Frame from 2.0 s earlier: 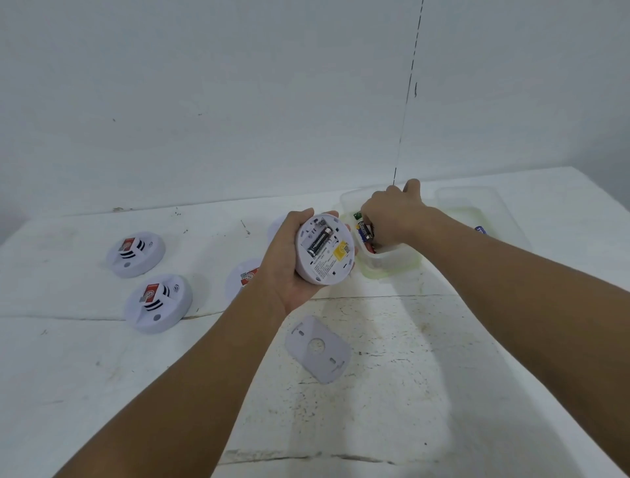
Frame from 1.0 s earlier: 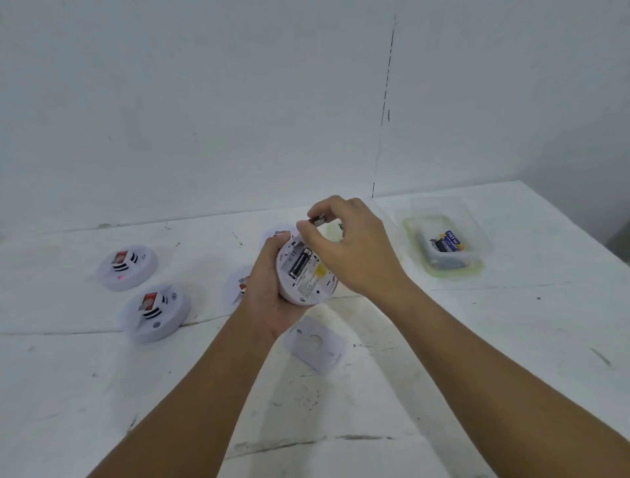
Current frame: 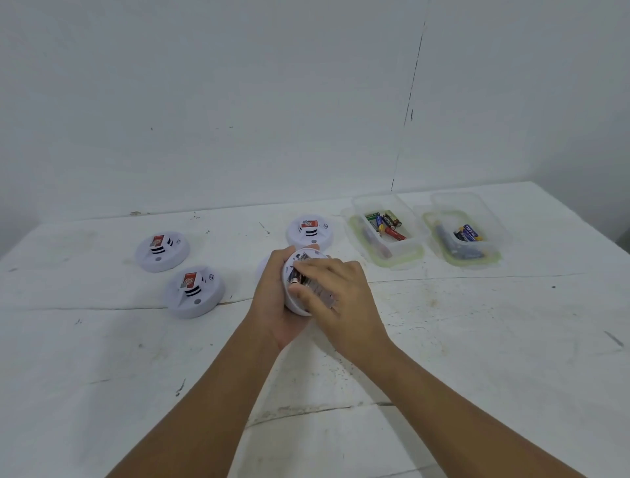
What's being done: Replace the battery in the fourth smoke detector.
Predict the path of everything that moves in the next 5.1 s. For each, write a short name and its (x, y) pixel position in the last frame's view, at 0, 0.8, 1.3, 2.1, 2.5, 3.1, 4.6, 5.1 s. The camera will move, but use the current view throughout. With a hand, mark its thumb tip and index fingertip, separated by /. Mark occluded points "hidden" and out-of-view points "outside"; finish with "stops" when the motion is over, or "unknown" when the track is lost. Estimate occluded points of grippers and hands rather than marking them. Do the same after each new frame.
white round smoke detector: (307, 282) (314, 291) (307, 295) (308, 288) (307, 280) (309, 277) (261, 271) (280, 273)
white mounting plate: (338, 329) (338, 329) (338, 329) (338, 329) (338, 329) (338, 329) (306, 257) (284, 267)
small dark battery: (299, 275) (311, 283) (304, 287) (302, 281) (302, 272) (303, 268) (256, 265) hidden
left hand: (305, 247)/(321, 252) (308, 257)/(330, 264) (304, 259)/(326, 267) (309, 252)/(335, 256) (305, 245)/(330, 245) (308, 246)/(323, 246) (244, 235)/(269, 233) (262, 236)/(291, 236)
right hand: (296, 284)/(296, 266) (299, 292)/(302, 272) (293, 294)/(297, 278) (293, 290)/(301, 267) (297, 279)/(299, 263) (299, 270)/(300, 259) (286, 279)/(306, 232) (266, 290)/(272, 257)

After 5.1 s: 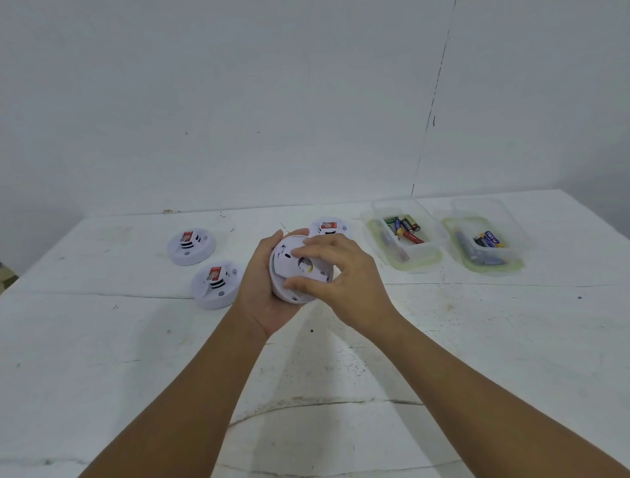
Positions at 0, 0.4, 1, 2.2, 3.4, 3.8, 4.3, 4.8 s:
white round smoke detector: (299, 269) (300, 271) (298, 271) (301, 272) (296, 269) (297, 265) (313, 270) (316, 285)
left hand: (284, 233)/(311, 235) (286, 234)/(312, 236) (286, 235)/(311, 238) (302, 236)/(316, 245) (294, 232)/(314, 242) (293, 229)/(314, 239) (283, 257)/(289, 247) (291, 275)/(292, 281)
right hand: (286, 283)/(293, 253) (289, 285)/(293, 256) (287, 279)/(299, 246) (288, 278)/(304, 246) (291, 271)/(304, 245) (318, 237)/(307, 249) (337, 261)/(324, 248) (334, 257)/(326, 259)

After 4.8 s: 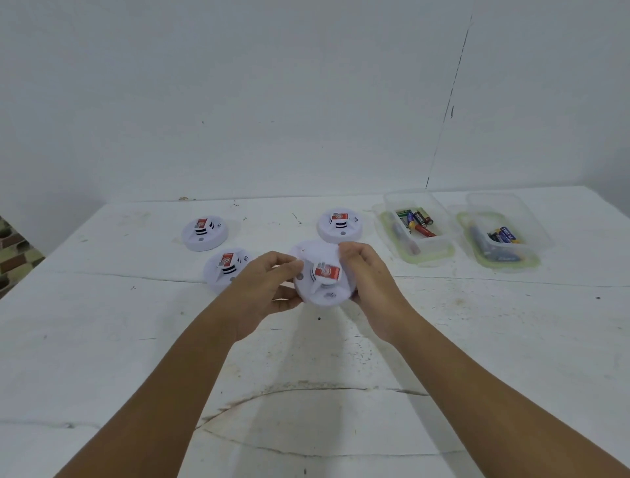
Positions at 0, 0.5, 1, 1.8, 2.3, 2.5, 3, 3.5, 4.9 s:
white round smoke detector: (324, 274) (320, 282) (314, 294) (313, 308) stops
left hand: (300, 264)/(301, 270) (301, 268)/(311, 270) (295, 278)/(298, 288) (294, 309)/(290, 307) (291, 295)/(289, 299) (289, 294)/(287, 298) (288, 295)/(286, 298) (287, 294)/(286, 298) (294, 296)/(291, 302)
right hand: (343, 246)/(335, 249) (347, 265)/(338, 258) (338, 294)/(330, 269) (316, 330)/(332, 260) (315, 331)/(332, 263) stops

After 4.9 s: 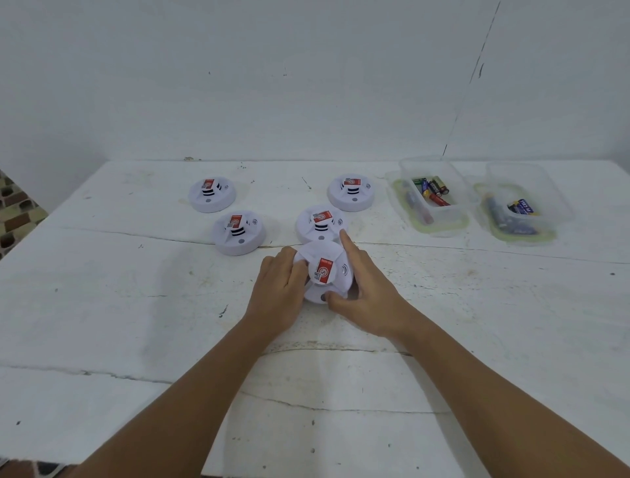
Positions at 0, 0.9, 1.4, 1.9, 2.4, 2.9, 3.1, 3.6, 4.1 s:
left hand: (305, 259)/(301, 265) (303, 276)/(300, 271) (301, 260)/(300, 263) (304, 263)/(303, 269) (303, 274)/(302, 273) (307, 270)/(304, 274) (308, 272)/(302, 272) (297, 267)/(298, 276) (306, 266)/(304, 268)
right hand: (326, 296)/(341, 229) (322, 296)/(337, 229) (324, 295)/(340, 230) (322, 294)/(339, 227) (323, 295)/(340, 228) (323, 295)/(341, 226) (327, 291)/(340, 228) (341, 277)/(340, 231) (340, 277)/(341, 230)

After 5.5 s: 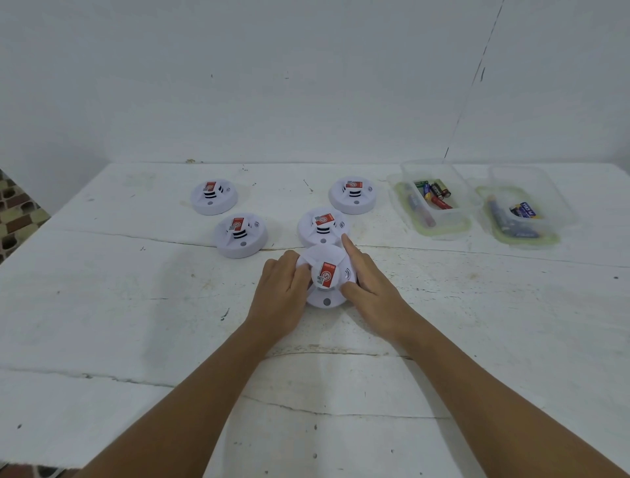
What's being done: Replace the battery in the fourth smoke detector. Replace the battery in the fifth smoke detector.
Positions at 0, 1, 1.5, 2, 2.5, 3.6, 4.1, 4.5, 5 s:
white round smoke detector: (326, 276) (325, 275) (324, 275) (301, 183) (294, 186) hidden (290, 195) stops
white round smoke detector: (352, 194) (352, 194) (352, 194) (352, 194) (345, 191) (359, 152) (339, 199) (336, 243) (331, 247)
white mounting plate: hidden hidden hidden hidden hidden hidden (338, 147) (348, 217) (359, 224)
left hand: (304, 277)/(303, 281) (303, 263)/(307, 257) (337, 306)/(323, 243) (319, 207)/(293, 156) (308, 203)/(290, 177) (310, 146)/(318, 139) (327, 176)/(317, 196) (320, 211)/(351, 222) (320, 220)/(350, 224)
right hand: (342, 280)/(344, 233) (340, 279)/(343, 233) (348, 273)/(334, 240) (363, 221)/(353, 219) (353, 184)/(343, 181) (354, 147)/(362, 135) (372, 171)/(345, 184) (356, 215)/(348, 214) (324, 256)/(341, 221)

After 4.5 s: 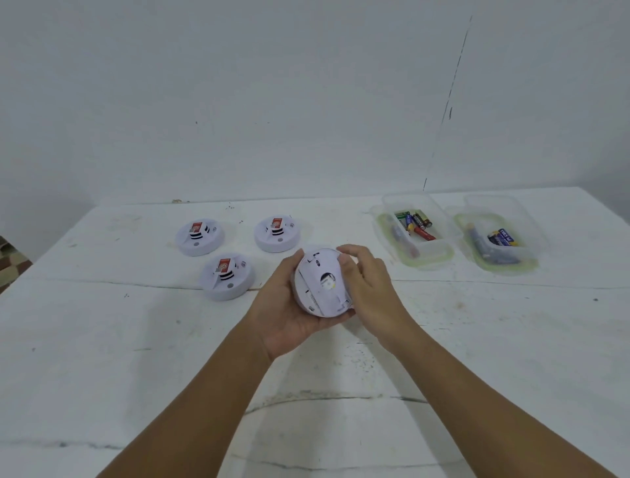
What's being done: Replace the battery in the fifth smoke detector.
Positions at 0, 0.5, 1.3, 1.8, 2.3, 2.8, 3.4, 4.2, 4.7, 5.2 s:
white round smoke detector: (323, 282) (318, 288) (293, 290) (304, 292) (311, 305) (309, 307) (312, 307) (310, 306) (278, 264) (276, 260)
white mounting plate: (327, 282) (333, 303) (366, 320) (365, 343) stops
small black battery: hidden hidden (289, 282) (298, 284) (306, 296) (306, 295) (338, 279) hidden hidden hidden
left hand: (305, 252)/(337, 260) (305, 262)/(336, 262) (277, 265)/(302, 265) (288, 265)/(320, 266) (300, 279)/(326, 278) (303, 282)/(326, 284) (301, 281)/(332, 281) (304, 279)/(326, 283) (272, 228)/(286, 230) (271, 225)/(293, 224)
right hand: (341, 254)/(333, 252) (311, 299)/(327, 262) (342, 308)/(360, 278) (339, 300)/(344, 283) (305, 305)/(314, 284) (302, 303)/(314, 288) (330, 283)/(341, 272) (304, 295)/(309, 284) (270, 265)/(275, 241) (266, 266)/(268, 242)

